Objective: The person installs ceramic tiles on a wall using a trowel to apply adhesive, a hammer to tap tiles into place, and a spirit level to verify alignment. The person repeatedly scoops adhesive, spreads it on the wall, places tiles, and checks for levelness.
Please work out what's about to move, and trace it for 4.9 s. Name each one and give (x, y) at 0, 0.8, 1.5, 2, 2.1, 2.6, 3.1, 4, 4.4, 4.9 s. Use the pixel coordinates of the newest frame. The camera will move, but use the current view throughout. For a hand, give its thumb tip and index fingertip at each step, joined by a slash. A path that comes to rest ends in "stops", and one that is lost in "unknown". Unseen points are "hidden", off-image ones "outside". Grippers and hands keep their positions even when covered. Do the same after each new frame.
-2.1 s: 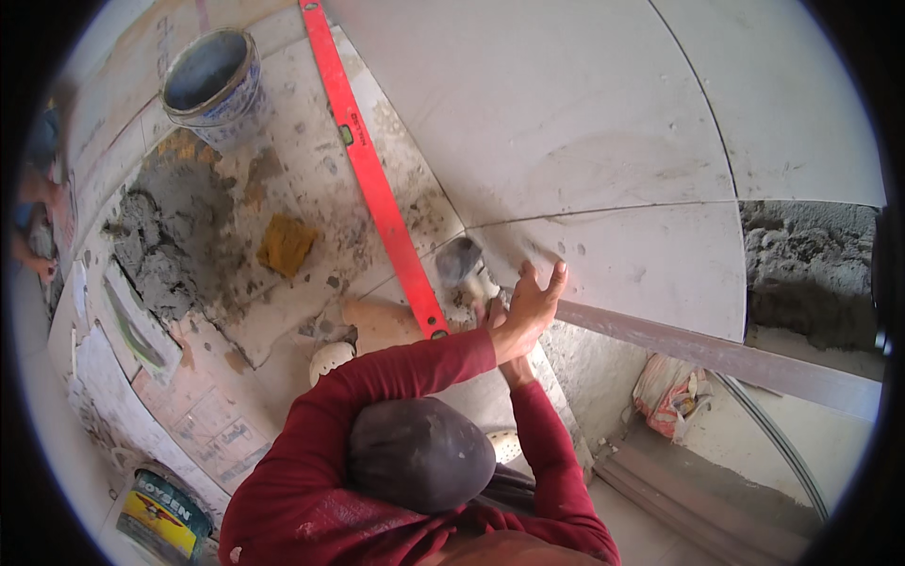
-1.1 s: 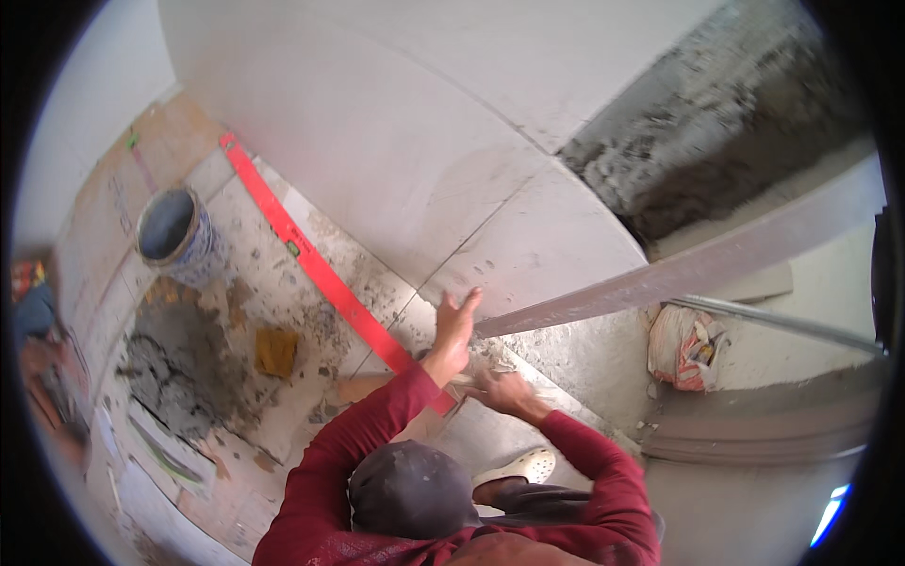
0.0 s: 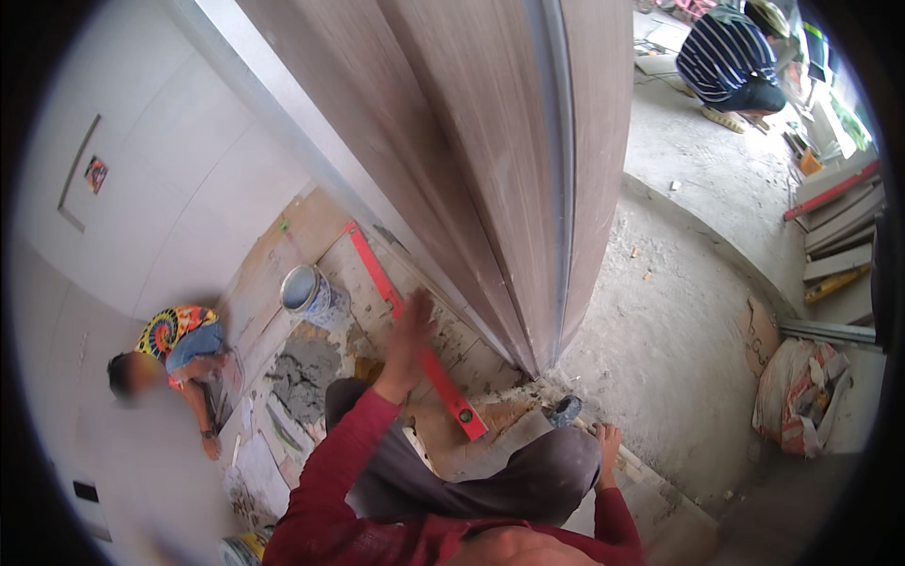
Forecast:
red spirit level: (396, 301) (396, 301) (396, 301) (396, 301) (396, 301) (396, 301) (390, 296) (387, 297) (386, 278) (366, 242)
left hand: (419, 308)/(418, 289) (459, 330)/(457, 306) (476, 345)/(471, 328) (503, 337)/(495, 324) (472, 354)/(467, 336) (327, 284)/(314, 279) (342, 290)/(344, 287) (315, 274)/(308, 265) (386, 280)/(401, 289) (365, 234)/(375, 236)
right hand: (585, 433)/(596, 427) (543, 399)/(548, 392) (488, 422)/(492, 407) (471, 417)/(478, 387) (464, 426)/(471, 395) (478, 418)/(487, 389) (490, 426)/(500, 396) (484, 407)/(493, 385) (481, 418)/(493, 389) (502, 397)/(525, 372)

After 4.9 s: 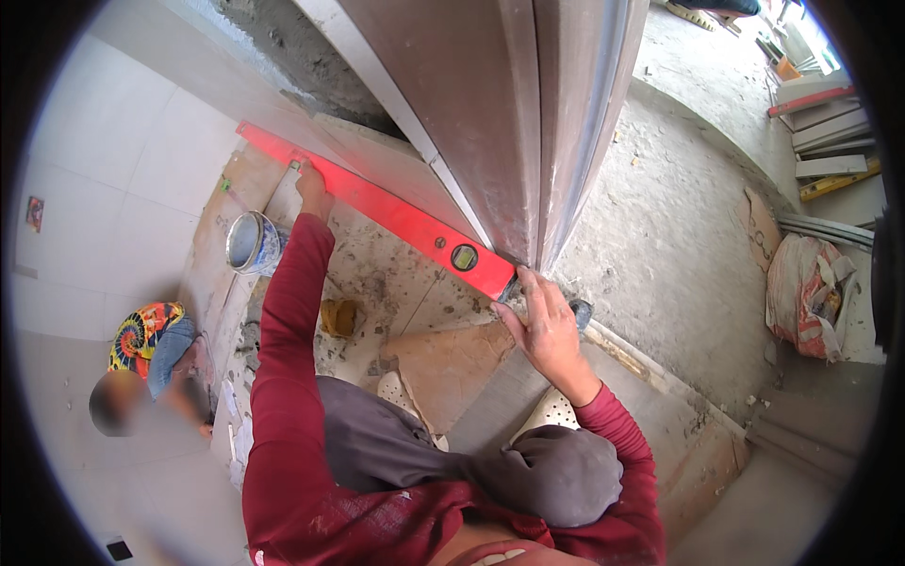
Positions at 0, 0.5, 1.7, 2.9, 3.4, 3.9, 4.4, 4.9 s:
red spirit level: (311, 164) (326, 184) (264, 132) (251, 117) (274, 131) (283, 146) (294, 156) (290, 155)
left hand: (309, 156)/(322, 158) (313, 151)/(325, 149) (257, 116)/(265, 111) (243, 111)/(249, 110) (276, 127)/(275, 122) (294, 141)/(300, 135) (301, 146)/(304, 135) (288, 147)/(305, 137)
right hand: (502, 308)/(527, 270) (491, 303)/(516, 270) (435, 312)/(437, 281) (484, 326)/(486, 321) (495, 330)/(497, 322) (522, 342)/(522, 335) (542, 339)/(542, 332) (550, 334)/(548, 327)

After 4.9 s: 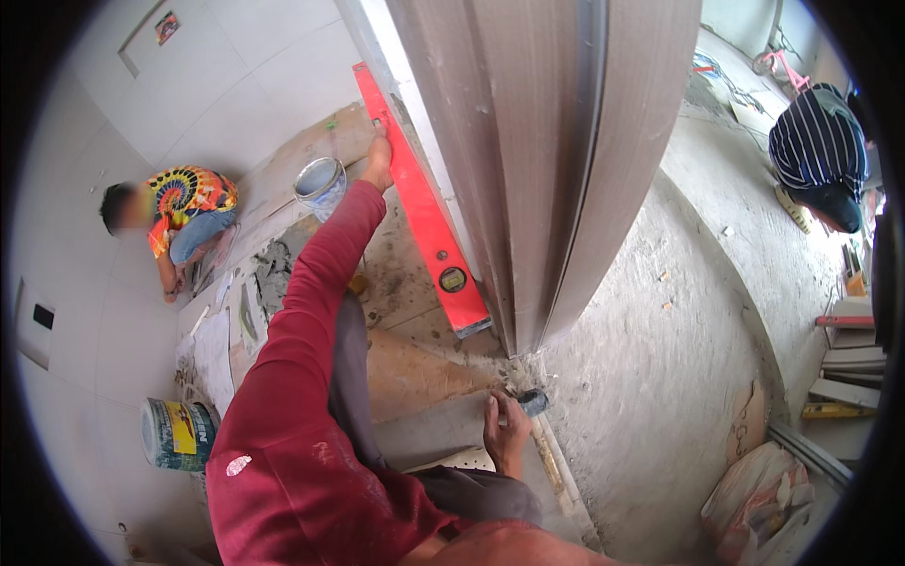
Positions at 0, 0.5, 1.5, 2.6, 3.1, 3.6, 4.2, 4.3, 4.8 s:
red spirit level: (389, 134) (408, 162) (408, 172) (364, 204) (377, 181) stops
narrow ceramic tile: (444, 205) (444, 205) (444, 205) (444, 205) (444, 205) (444, 205) (440, 223) (441, 230) (449, 238)
left hand: (389, 128)/(406, 128) (421, 172)/(416, 164) (424, 186)/(419, 178) (460, 256)/(458, 249) (476, 275)/(478, 271) (475, 277)/(481, 278) (441, 205)/(428, 151) (452, 215)/(443, 154) (470, 238)/(457, 167)
right hand: (495, 399)/(497, 392) (495, 394)/(497, 387) (478, 349)/(473, 352) (473, 385)/(475, 393) (458, 395)/(459, 398) (450, 391)/(453, 393) (444, 382)/(449, 381) (441, 373)/(448, 371) (453, 338)/(457, 335)

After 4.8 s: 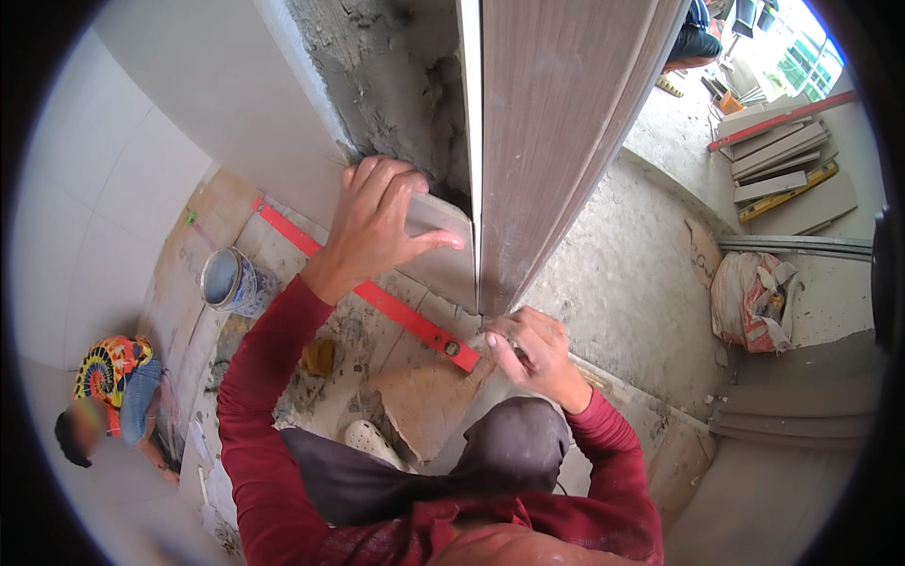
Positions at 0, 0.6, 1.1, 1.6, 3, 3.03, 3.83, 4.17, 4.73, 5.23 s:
narrow ceramic tile: (438, 255) (436, 242) (405, 243) (421, 253) (371, 338) (373, 341) (378, 375) (383, 378) (388, 376) (401, 335)
left hand: (456, 244)/(421, 188) (448, 253)/(415, 202) (408, 219)/(402, 173) (426, 156)/(428, 141) (334, 338)/(302, 305) (337, 342)/(305, 310) (336, 389)/(303, 346) (330, 385)/(313, 343) (365, 392)/(315, 345) (393, 354)/(347, 297)
right hand: (491, 334)/(495, 329) (509, 337)/(520, 333) (438, 282)/(425, 228) (455, 179)/(453, 161) (389, 391)/(396, 364) (405, 391)/(415, 367) (457, 341)/(436, 334) (456, 343)/(434, 333) (474, 349)/(456, 341) (396, 363)/(403, 358)

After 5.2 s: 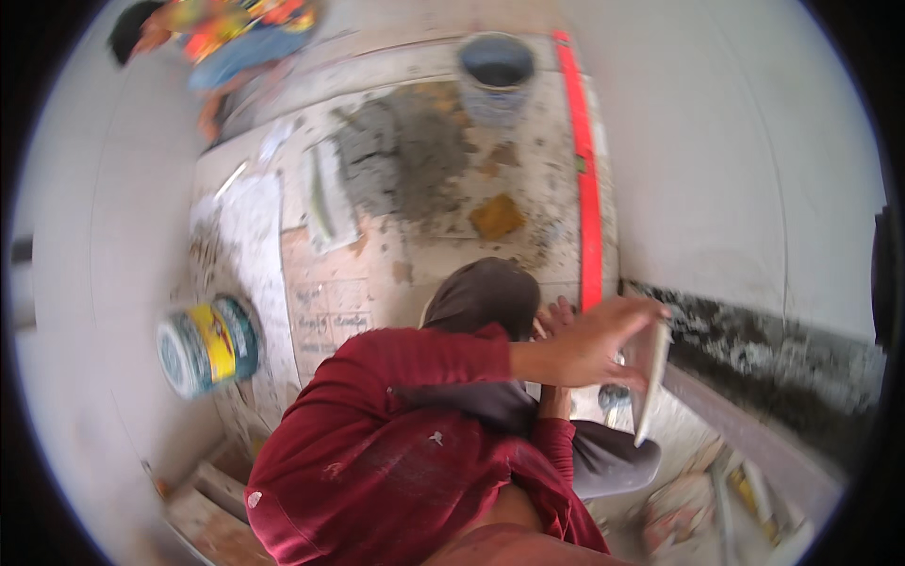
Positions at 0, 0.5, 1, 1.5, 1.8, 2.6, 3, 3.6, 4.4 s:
narrow ceramic tile: (646, 371) (664, 343) (636, 339) (662, 330) (652, 340) (672, 363) (638, 356) (604, 323) (659, 392)
pointed metal trowel: (351, 125) (351, 125) (351, 125) (351, 125) (345, 127) (334, 132) (376, 57) (621, 229) (638, 298)
left hand: (639, 387)/(661, 312) (686, 393)/(714, 335) (612, 393)/(684, 367) (659, 398)/(725, 344) (634, 411)/(717, 329) (332, 120)/(325, 121) (372, 48)/(366, 50) (624, 323)/(615, 264) (587, 350)/(564, 321)
right hand: (560, 311)/(559, 304) (412, 192)/(413, 178) (355, 156)/(355, 144) (532, 209)/(544, 204) (626, 341)/(644, 343) (645, 336)/(657, 332) (606, 329)/(633, 319) (546, 342)/(564, 313) (658, 358)/(628, 379)

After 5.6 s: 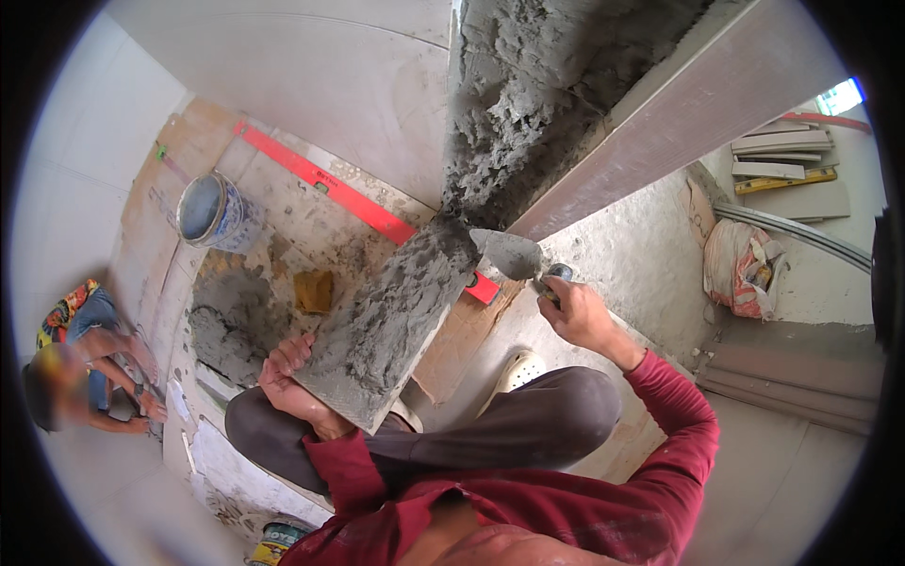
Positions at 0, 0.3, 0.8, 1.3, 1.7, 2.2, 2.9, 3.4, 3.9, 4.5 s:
narrow ceramic tile: (389, 323) (383, 323) (374, 328) (374, 337) (376, 337) (377, 335) (364, 355) (375, 346) (381, 340) (383, 337)
pointed metal trowel: (526, 269) (495, 242) (465, 239) (449, 260) (437, 284) (473, 265) (331, 248) (270, 296) stops
left hand: (266, 361)/(286, 375) (253, 365)/(273, 380) (255, 366)/(274, 381) (260, 372)/(278, 389) (260, 373)/(280, 389) (259, 376)/(278, 390) (267, 387)/(287, 398) stops
right hand: (545, 302)/(548, 293) (516, 281)/(516, 265) (485, 265)/(487, 253) (479, 289)/(484, 281) (478, 315)/(474, 296) (493, 291)/(499, 291) (362, 254)/(364, 249) (380, 242)/(380, 244) (462, 289)/(446, 274) (458, 265)/(453, 251)

